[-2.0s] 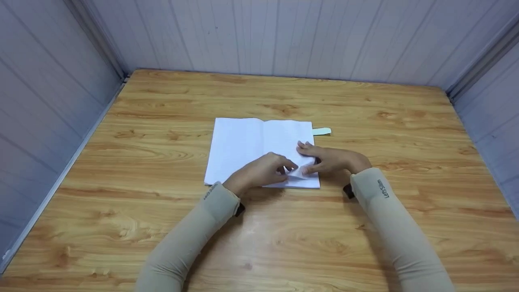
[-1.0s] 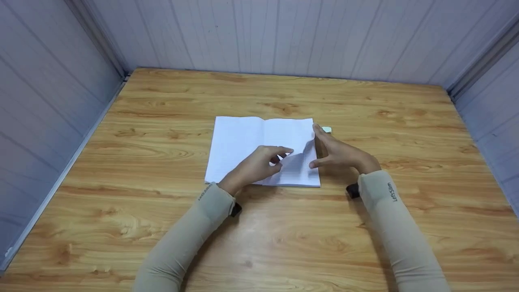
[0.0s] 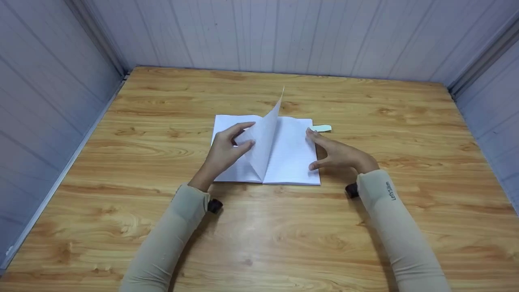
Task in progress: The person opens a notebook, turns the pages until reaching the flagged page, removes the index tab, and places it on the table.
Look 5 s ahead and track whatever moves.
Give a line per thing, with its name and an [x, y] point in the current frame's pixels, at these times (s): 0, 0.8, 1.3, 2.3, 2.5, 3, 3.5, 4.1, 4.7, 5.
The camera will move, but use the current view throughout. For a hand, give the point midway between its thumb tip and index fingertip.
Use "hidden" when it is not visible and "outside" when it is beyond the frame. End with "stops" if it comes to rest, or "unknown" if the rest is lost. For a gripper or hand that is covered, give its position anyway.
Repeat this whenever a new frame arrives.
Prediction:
white lined notebook page: [266, 140] [252, 138] [245, 141] [244, 148] stops
left hand: [252, 131] [232, 133] [231, 139] [231, 157] [231, 156] [226, 157] [225, 158] unknown

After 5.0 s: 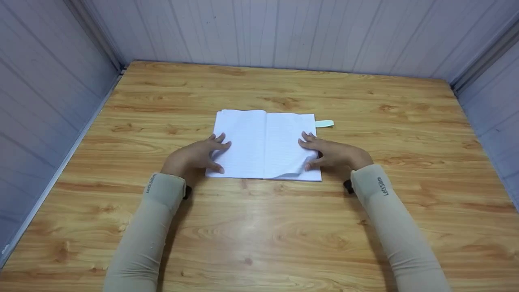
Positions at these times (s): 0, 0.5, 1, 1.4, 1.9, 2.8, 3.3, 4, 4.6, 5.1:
white lined notebook page: [290, 144] [290, 144] [290, 144] [290, 144] [289, 144] [290, 144] [290, 144] [290, 142] [291, 136] [284, 130]

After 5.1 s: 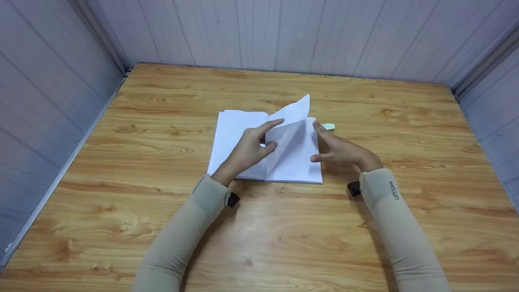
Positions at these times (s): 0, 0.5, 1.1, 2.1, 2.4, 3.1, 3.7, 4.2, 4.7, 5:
white lined notebook page: [286, 132] [269, 137] [258, 137] [247, 140] [244, 143] stops
left hand: [277, 131] [255, 127] [240, 128] [237, 140] [234, 147] [229, 158] [230, 158] unknown
right hand: [310, 138] [306, 146] [304, 152] [304, 157] unknown

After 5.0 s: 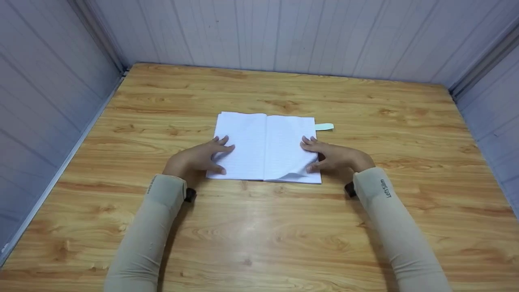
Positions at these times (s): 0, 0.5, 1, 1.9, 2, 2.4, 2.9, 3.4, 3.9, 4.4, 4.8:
white lined notebook page: [290, 147] hidden hidden [291, 146] [291, 146] [290, 146] [290, 146] [291, 146] [291, 145] [291, 139] [290, 134]

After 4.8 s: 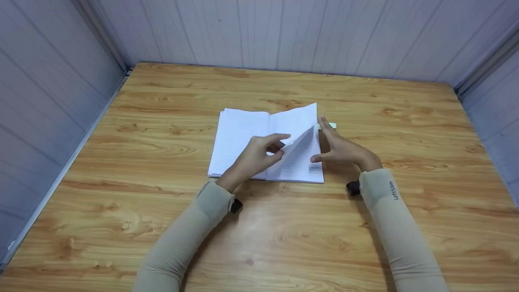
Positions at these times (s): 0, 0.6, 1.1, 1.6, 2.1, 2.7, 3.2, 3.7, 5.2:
white lined notebook page: [293, 134] [268, 136] [260, 136] [252, 136] [246, 142] stops
white lined notebook page: [302, 161] [302, 161] [302, 161] [302, 161] [302, 161] [302, 161] [302, 161] [302, 161] [289, 146]
left hand: [284, 143] [255, 127] [245, 128] [239, 129] [236, 149] [229, 157] [228, 158] unknown

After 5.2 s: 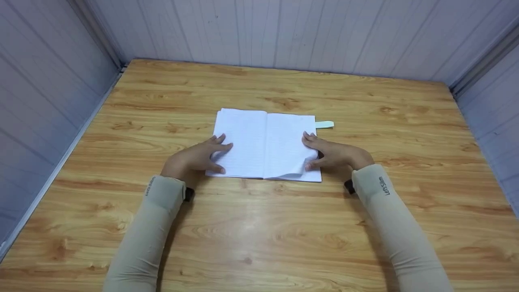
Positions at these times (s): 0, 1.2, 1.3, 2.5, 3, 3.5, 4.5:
white lined notebook page: [290, 145] [290, 144] [290, 144] [291, 143] [292, 143] [292, 134] [262, 134]
left hand: [226, 156] [260, 148] [264, 150] [298, 169] [293, 162] [283, 146] [247, 127]

